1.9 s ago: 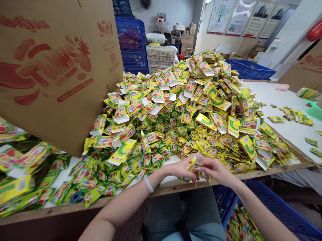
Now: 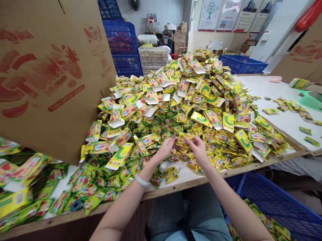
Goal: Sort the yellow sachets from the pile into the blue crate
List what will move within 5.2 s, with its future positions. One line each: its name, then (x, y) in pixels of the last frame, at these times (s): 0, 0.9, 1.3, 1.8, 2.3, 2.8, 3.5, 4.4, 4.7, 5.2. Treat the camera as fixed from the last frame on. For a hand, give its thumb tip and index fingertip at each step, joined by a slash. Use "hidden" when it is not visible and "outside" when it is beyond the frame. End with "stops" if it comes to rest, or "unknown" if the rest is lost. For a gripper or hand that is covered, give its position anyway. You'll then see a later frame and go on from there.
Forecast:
yellow candy box: (140, 145) (143, 143) (166, 148) (187, 163) (189, 174) (197, 176) (215, 157) stops
bunch of yellow sachets: (182, 141) (198, 162) (202, 152) (193, 153) hidden hidden hidden hidden hidden hidden
yellow candy box: (122, 153) (122, 153) (122, 153) (122, 153) (122, 153) (122, 153) (122, 153) (122, 153) (122, 153) (135, 137)
bunch of green and yellow sachets: hidden hidden hidden hidden hidden hidden (173, 162) (179, 173) (180, 170) (185, 164)
left hand: (179, 137)/(185, 142) (146, 146)/(135, 138) (168, 155)/(167, 150) (198, 175)/(190, 174) (201, 193)/(197, 181) (206, 198)/(198, 167) (175, 172)/(169, 162) (173, 174)/(173, 172) (176, 168)/(179, 170) (128, 153)/(134, 146)
right hand: (185, 139)/(186, 139) (199, 157)/(197, 158) (205, 150)/(202, 151) (197, 155)/(191, 155) (198, 169)/(197, 171) (209, 175)/(209, 179) (175, 163)/(174, 159) (182, 177)/(183, 173) (180, 175)/(179, 164) (185, 168)/(182, 164)

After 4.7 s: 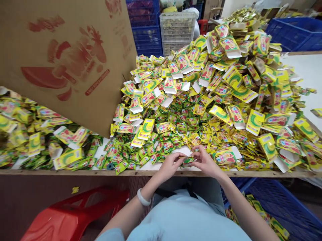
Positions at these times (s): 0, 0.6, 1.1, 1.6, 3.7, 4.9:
yellow candy box: (146, 129) (151, 126) (182, 144) hidden outside hidden
bunch of green and yellow sachets: (188, 159) (194, 156) (190, 154) (204, 139) hidden hidden
left hand: (184, 157)/(187, 159) (144, 137)/(150, 131) (180, 153)/(183, 134) unknown
right hand: (188, 164)/(188, 153) (193, 159)/(190, 155) (189, 160)/(186, 155) (208, 146)/(207, 140) outside (194, 147)/(196, 147)

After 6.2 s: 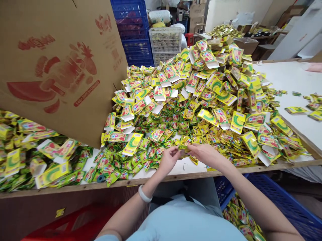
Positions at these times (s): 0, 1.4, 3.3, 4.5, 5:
yellow candy box: (156, 135) (179, 156) (300, 117) stops
yellow candy box: (132, 143) (132, 143) (132, 143) (135, 142) (173, 150)
bunch of green and yellow sachets: hidden hidden hidden (188, 150) (180, 159)
right hand: (192, 153)/(192, 154) (191, 154)/(184, 155) (193, 140)/(193, 133) (187, 151)/(187, 150) (180, 163)/(175, 159)

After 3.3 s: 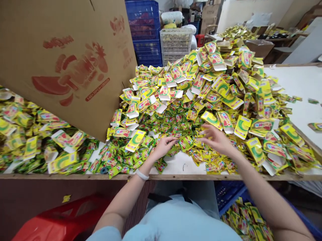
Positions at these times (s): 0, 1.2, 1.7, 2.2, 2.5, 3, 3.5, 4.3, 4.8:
yellow candy box: (135, 141) (137, 139) (173, 150) (180, 156) (184, 160) (196, 173) (237, 164) outside outside
bunch of green and yellow sachets: hidden (189, 151) (180, 160) (192, 144) (189, 154) hidden hidden hidden hidden
bunch of yellow sachets: hidden hidden hidden hidden hidden hidden hidden (191, 152) (185, 148)
left hand: (178, 141)/(179, 142) (142, 144)/(134, 134) (175, 163)/(177, 138) unknown
right hand: (194, 142)/(195, 135) (187, 152)/(187, 151) (179, 163)/(175, 159) (196, 149)/(195, 145) (193, 157)/(187, 158) (200, 180)/(195, 181) unknown

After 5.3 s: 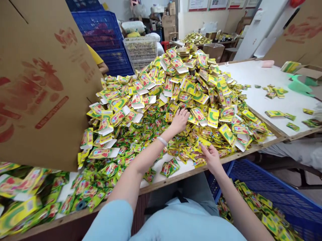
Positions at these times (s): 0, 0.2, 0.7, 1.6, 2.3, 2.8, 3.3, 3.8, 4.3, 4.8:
yellow candy box: (192, 118) (190, 122) (173, 156) (187, 169) (237, 127) hidden hidden hidden hidden hidden
bunch of yellow sachets: (204, 144) (208, 147) (183, 147) hidden hidden hidden hidden hidden hidden hidden
yellow candy box: hidden hidden hidden (227, 133) (227, 133) (227, 133) (227, 133) (222, 114) (156, 132) (153, 138)
left hand: (187, 124)/(190, 116) (184, 127)/(187, 121) (187, 168)/(184, 162) (194, 187)/(191, 182) (197, 173)/(196, 156) (159, 156)/(159, 149) (201, 151)/(208, 140) (202, 120)/(205, 117) (148, 132)/(151, 126) (158, 158)/(165, 145)
right hand: (200, 146)/(200, 145) (204, 150)/(206, 148) (182, 150)/(185, 154) (195, 167)/(194, 170) (243, 126)/(244, 128) (241, 144)/(252, 138) (267, 124)/(275, 122) (217, 115)/(221, 111) (161, 122)/(162, 117) (229, 128)/(239, 124)

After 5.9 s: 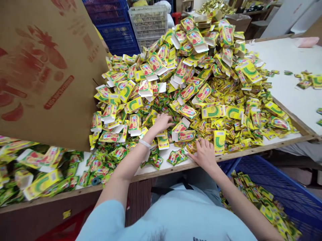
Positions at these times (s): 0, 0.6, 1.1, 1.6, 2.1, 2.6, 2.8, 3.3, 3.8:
yellow candy box: (185, 135) (185, 135) (185, 135) (175, 138) (175, 142) (187, 162) (187, 161) (189, 167) (278, 94)
bunch of green and yellow sachets: hidden (185, 147) (187, 156) (196, 143) (202, 147) (192, 159) (192, 159) hidden hidden
left hand: (174, 123)/(172, 122) (181, 145)/(183, 143) (187, 156)/(189, 156) (183, 142)/(184, 138) (184, 148)/(184, 144) (199, 175)/(193, 167) (196, 173)/(191, 170) (197, 184)/(197, 159) (176, 158)/(175, 155)
right hand: (189, 151)/(194, 144) (185, 149)/(187, 144) (186, 162)/(187, 148) (200, 151)/(197, 146) (198, 154)/(197, 147) (194, 160)/(189, 162) (194, 161)/(187, 160) (196, 173)/(193, 175) (200, 132)/(200, 133)

